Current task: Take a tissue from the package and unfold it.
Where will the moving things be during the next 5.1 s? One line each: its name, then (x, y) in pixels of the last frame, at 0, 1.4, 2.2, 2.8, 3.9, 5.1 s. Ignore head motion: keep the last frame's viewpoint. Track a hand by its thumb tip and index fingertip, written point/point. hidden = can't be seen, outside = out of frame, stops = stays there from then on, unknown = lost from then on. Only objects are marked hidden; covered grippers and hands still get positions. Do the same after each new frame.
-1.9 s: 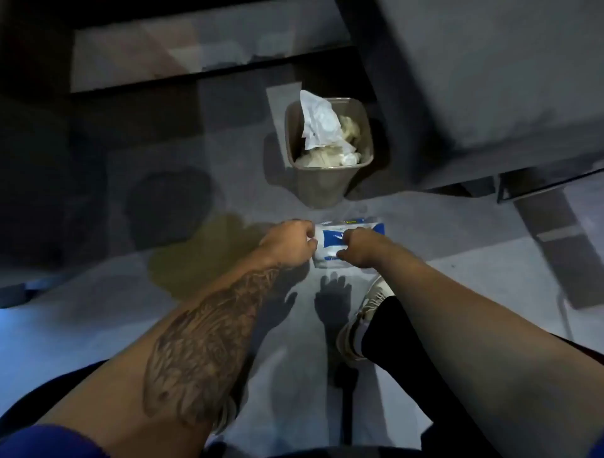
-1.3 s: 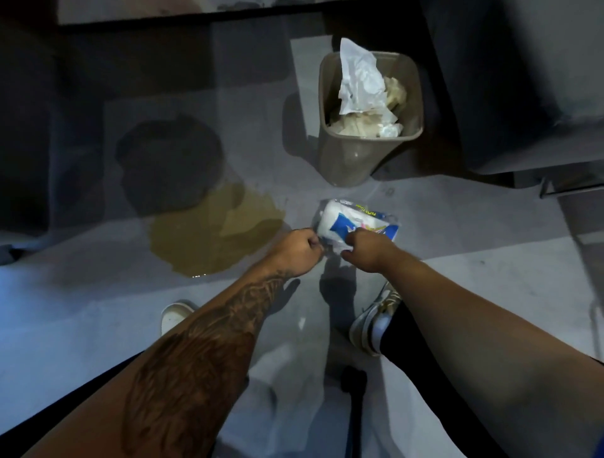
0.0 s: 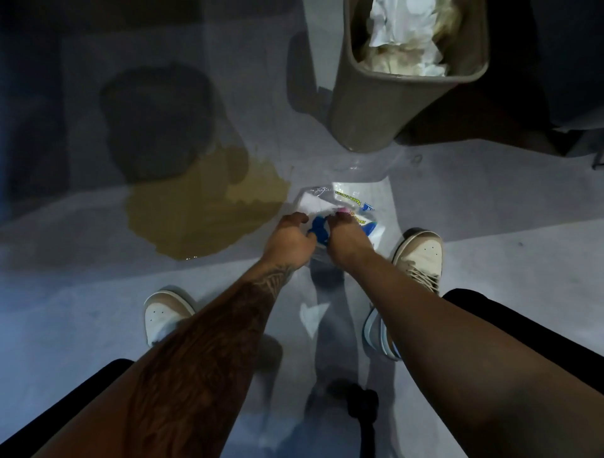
blue and white tissue package: (340, 221) (351, 201) (354, 212) (351, 205) (369, 199) (374, 211)
white paper tissue: hidden hidden hidden hidden (399, 147) (388, 48)
left hand: (311, 233)/(306, 218) (333, 225)/(322, 214) (322, 227)/(324, 224) (319, 220)/(320, 219) (323, 211)/(320, 212) (314, 83)/(296, 83)
right hand: (334, 241)/(330, 221) (349, 211)/(343, 200) (351, 221)/(348, 219) (356, 209)/(357, 206) (433, 155)/(432, 140) (457, 10)/outside

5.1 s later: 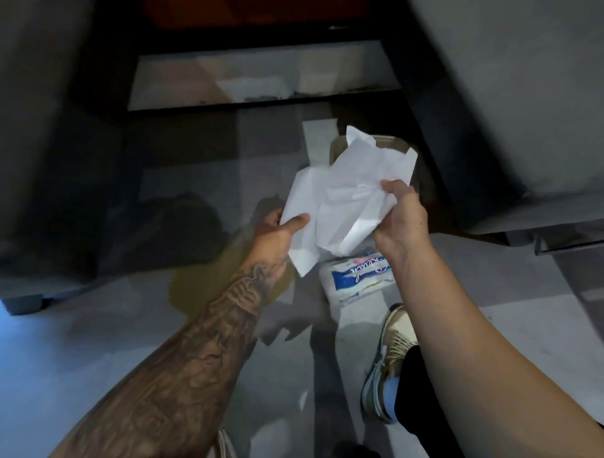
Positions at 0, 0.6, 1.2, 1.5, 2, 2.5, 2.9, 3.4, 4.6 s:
white paper tissue: (347, 200) (244, 255) (211, 269) (211, 251) (220, 240) (231, 257) (222, 270) (202, 261) (151, 368)
left hand: (311, 215)/(302, 213) (148, 275)/(149, 271) (168, 245)/(208, 246) (156, 247)/(164, 244) (144, 243)/(149, 241) (194, 251)/(214, 262) (153, 234)/(209, 237) (165, 251)/(174, 256) (133, 344)/(145, 329)
right hand: (375, 189)/(381, 179) (305, 214)/(308, 196) (225, 229)/(227, 214) (259, 201)/(257, 196) (294, 166)/(288, 168) (226, 182)/(208, 199) (227, 205)/(225, 207) (243, 190)/(228, 206) (148, 299)/(164, 261)

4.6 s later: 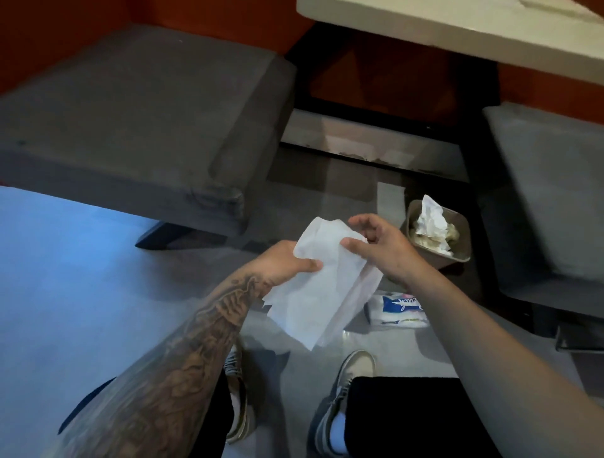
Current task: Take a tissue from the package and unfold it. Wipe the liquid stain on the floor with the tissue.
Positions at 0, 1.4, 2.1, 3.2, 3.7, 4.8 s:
white paper tissue: (323, 281) (265, 265) (261, 269) (267, 271) (267, 272) (268, 263)
left hand: (323, 263)/(322, 261) (252, 275)/(234, 269) (245, 315)/(221, 285) stops
right hand: (341, 242)/(347, 228) (282, 261)/(291, 248) (259, 281)/(257, 263) (266, 286)/(262, 266) (265, 282)/(265, 269) (278, 261)/(275, 253)

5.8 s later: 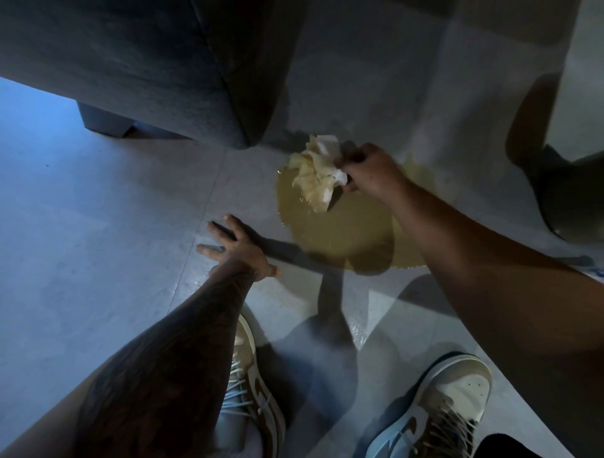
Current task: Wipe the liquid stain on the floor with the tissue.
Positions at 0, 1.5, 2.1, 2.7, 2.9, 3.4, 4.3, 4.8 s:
white paper tissue: (317, 172) (304, 189) (281, 183) (339, 174) (341, 187) (334, 179) (364, 160) (380, 180)
right hand: (339, 159)/(343, 162) (316, 192)/(311, 185) (290, 180)/(287, 175) (351, 204)/(348, 189) (364, 193)/(360, 187) (350, 183)/(347, 174) (378, 171)/(378, 149) (381, 196)/(389, 180)

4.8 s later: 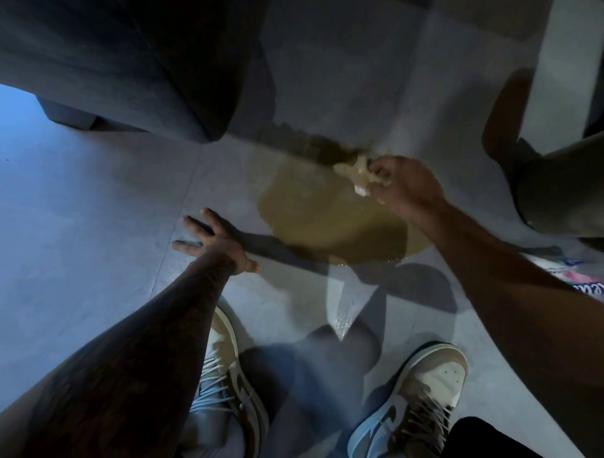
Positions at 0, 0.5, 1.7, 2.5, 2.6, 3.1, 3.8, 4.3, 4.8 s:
white paper tissue: (359, 174) (340, 174) (407, 173) (384, 210) (385, 211) (399, 228) (363, 214) (424, 195) outside
left hand: (259, 269)/(204, 210) (261, 268)/(205, 210) (267, 265)/(203, 212) (269, 257)/(201, 215) (265, 265)/(202, 213) (263, 266)/(203, 211) (254, 242)/(228, 218) (430, 195)/(439, 159) outside
right hand: (360, 190)/(368, 173) (350, 183)/(343, 164) (420, 186)/(414, 166) (397, 218)/(386, 201) (402, 221)/(392, 201) (403, 240)/(402, 226) (377, 224)/(369, 206) (425, 210)/(429, 192) outside

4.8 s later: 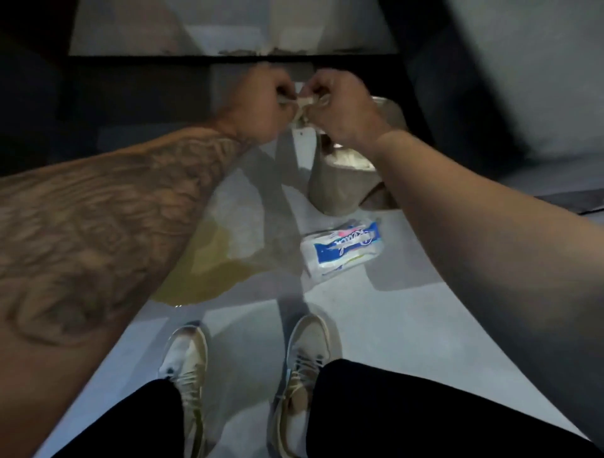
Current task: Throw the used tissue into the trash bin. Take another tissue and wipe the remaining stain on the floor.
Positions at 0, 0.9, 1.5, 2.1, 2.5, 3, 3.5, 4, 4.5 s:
blue and white tissue package: (342, 249) (342, 249) (342, 249) (336, 247) (333, 257) (331, 260) stops
beige plastic trash bin: (351, 165) (337, 162) (308, 169) stops
white paper tissue: hidden hidden hidden hidden hidden hidden (351, 213) (292, 190) (159, 193)
left hand: (292, 110)/(292, 101) (282, 176)/(278, 162) (276, 247)/(273, 236) (316, 260)/(312, 234) (317, 270)/(309, 242) (313, 271)/(306, 256) (318, 279)/(308, 256) (282, 179)/(271, 181) (104, 220)/(102, 216)
right hand: (303, 114)/(306, 106) (307, 186)/(296, 182) (337, 226)/(343, 232) (341, 246)/(335, 247) (329, 266)/(331, 252) (332, 261)/(331, 257) (370, 201)/(376, 200) (322, 160)/(334, 158) (234, 131)/(243, 136)

